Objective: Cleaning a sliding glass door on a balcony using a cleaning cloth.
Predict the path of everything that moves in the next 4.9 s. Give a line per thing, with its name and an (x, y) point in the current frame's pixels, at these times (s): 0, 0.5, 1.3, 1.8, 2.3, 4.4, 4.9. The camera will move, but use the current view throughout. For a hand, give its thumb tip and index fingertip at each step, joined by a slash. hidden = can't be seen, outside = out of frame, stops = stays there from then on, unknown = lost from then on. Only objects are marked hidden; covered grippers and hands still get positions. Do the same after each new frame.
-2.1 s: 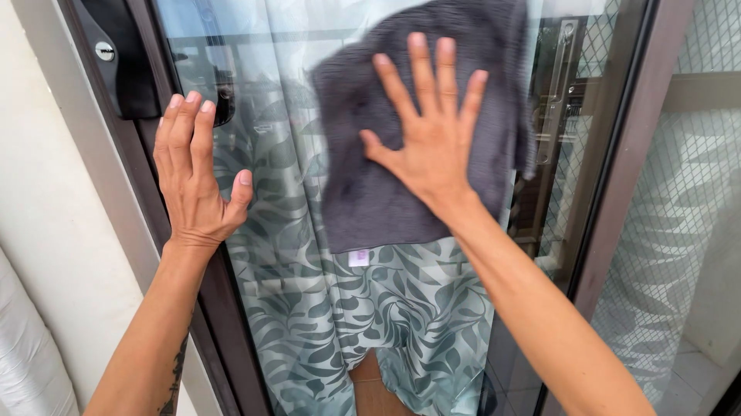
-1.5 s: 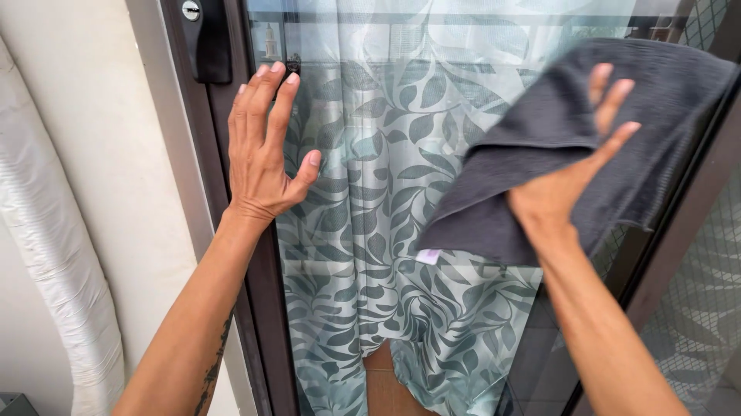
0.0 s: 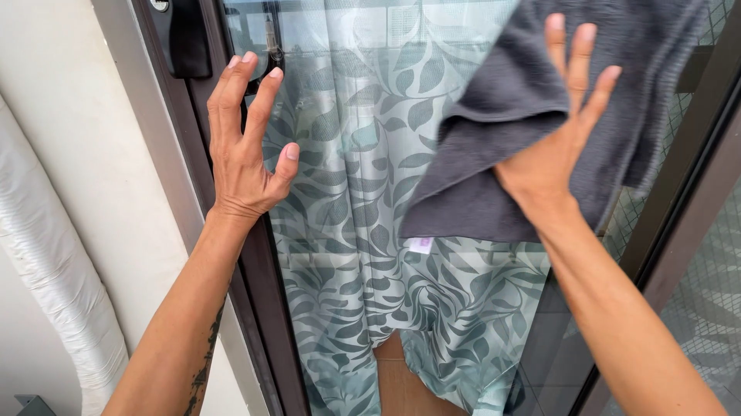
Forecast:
dark gray cleaning cloth: (556, 127) (624, 152) (334, 250) (568, 255) hidden hidden outside
right hand: (459, 114)/(508, 40) (523, 126)/(599, 70) (292, 266)/(288, 211) (506, 249)/(538, 206) unknown

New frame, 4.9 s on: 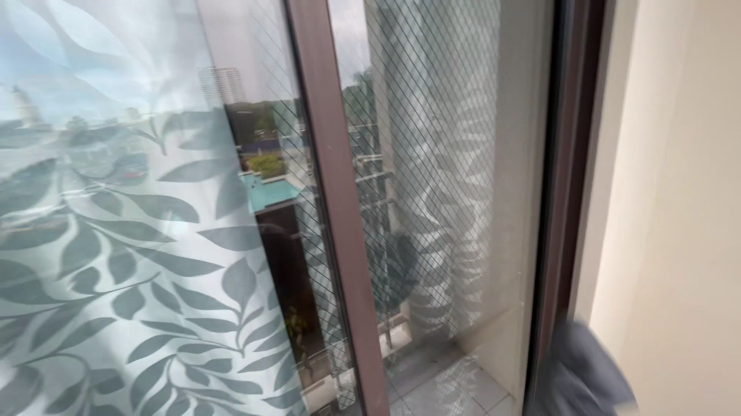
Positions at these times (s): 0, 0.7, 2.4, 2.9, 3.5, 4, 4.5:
dark gray cleaning cloth: (581, 376) (376, 93) hidden outside (582, 24) (590, 110) (446, 181)
right hand: (390, 286)/(401, 242) (325, 116)/(315, 53) unknown

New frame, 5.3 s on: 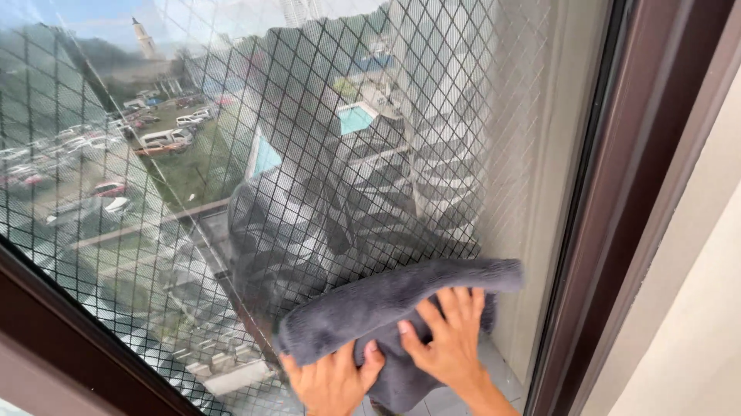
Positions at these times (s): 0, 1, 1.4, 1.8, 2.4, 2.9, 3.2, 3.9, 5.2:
dark gray cleaning cloth: (394, 318) (414, 385) outside outside (362, 365) (328, 326) (348, 319) (558, 240) (474, 266)
left hand: (373, 341)/(348, 313) (392, 406)/(381, 386) outside/(315, 405) outside/(321, 406) (355, 387)/(327, 371) (298, 361)/(262, 338) (296, 394)/(294, 368) (285, 378)/(280, 351) (292, 388)/(276, 366)
right hand: (402, 323)/(418, 294) (417, 387)/(431, 360) outside outside/(348, 413) (359, 397)/(367, 366) (289, 346)/(300, 306) (322, 319)/(338, 273) (544, 221)/(569, 189) (441, 272)/(474, 223)

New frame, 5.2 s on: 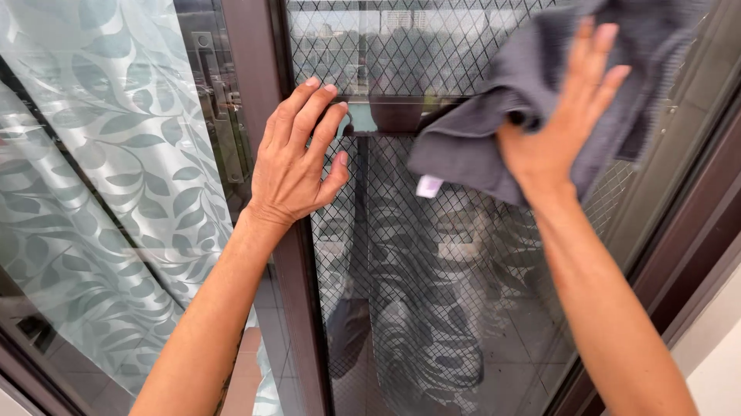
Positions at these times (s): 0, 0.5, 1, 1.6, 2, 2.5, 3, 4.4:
dark gray cleaning cloth: (556, 104) (627, 142) (406, 127) (585, 158) (627, 200) (431, 198) (450, 204) (414, 216)
left hand: (342, 152)/(341, 104) (350, 156)/(343, 105) (353, 157)/(340, 101) (344, 154)/(337, 112) (344, 154)/(339, 114) (339, 156)/(339, 117) (325, 150)/(332, 126) (335, 194)/(344, 164)
right hand: (513, 118)/(579, 35) (608, 130)/(687, 106) (355, 140)/(397, 86) (524, 165)/(606, 107) (571, 179)/(644, 143) (377, 212)/(418, 166) (428, 221)/(432, 199) (396, 243)/(393, 203)

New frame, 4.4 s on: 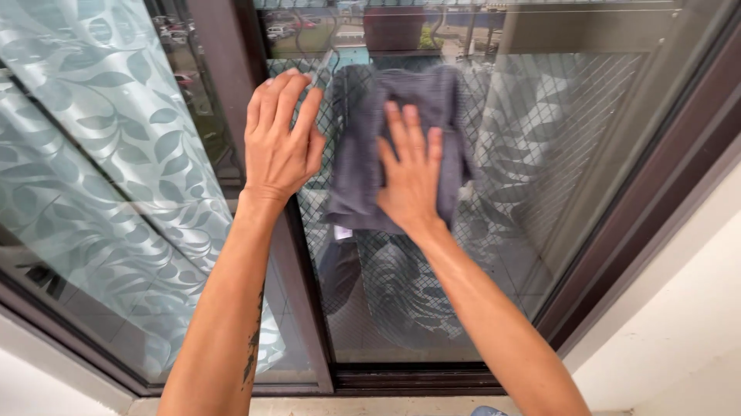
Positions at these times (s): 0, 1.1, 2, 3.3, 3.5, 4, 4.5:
dark gray cleaning cloth: (399, 150) (427, 189) (547, 222) (484, 263) (523, 269) (476, 278) (350, 278)
left hand: (312, 125)/(318, 91) (331, 141)/(334, 107) (321, 141)/(324, 106) (318, 147)/(317, 111) (319, 146)/(318, 115) (320, 151)/(323, 118) (318, 152)/(321, 117)
right hand: (382, 180)/(377, 137) (373, 197)/(420, 157) (495, 223)/(542, 193) (456, 269)/(470, 244) (488, 268)/(531, 242) (436, 288)/(470, 259) (336, 298)/(324, 268)

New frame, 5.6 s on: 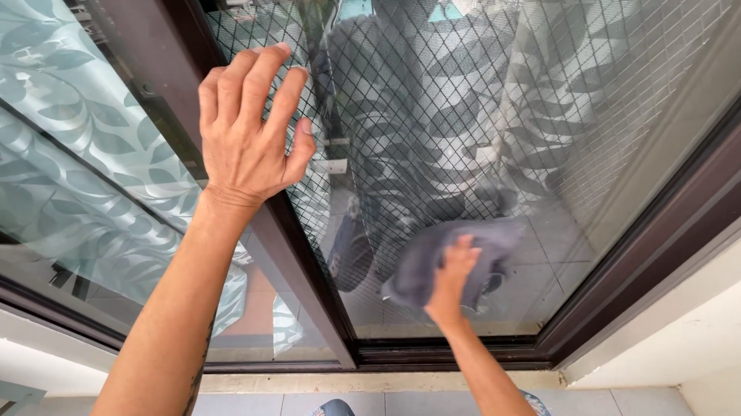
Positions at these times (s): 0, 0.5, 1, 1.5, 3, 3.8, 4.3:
dark gray cleaning cloth: (452, 263) (351, 282) (512, 270) (530, 260) (578, 258) (355, 279) (527, 288)
left hand: (299, 123)/(293, 77) (297, 121)/(287, 80) (293, 115)/(281, 75) (293, 122)/(285, 70) (281, 133)/(267, 84) (356, 305)/(347, 277) (509, 325)/(536, 293)
right hand: (436, 267)/(459, 249) (337, 298)/(324, 268) (477, 275)/(504, 250) (469, 270)/(492, 244) (521, 286)/(605, 278) (343, 301)/(333, 274) (508, 307)/(516, 273)

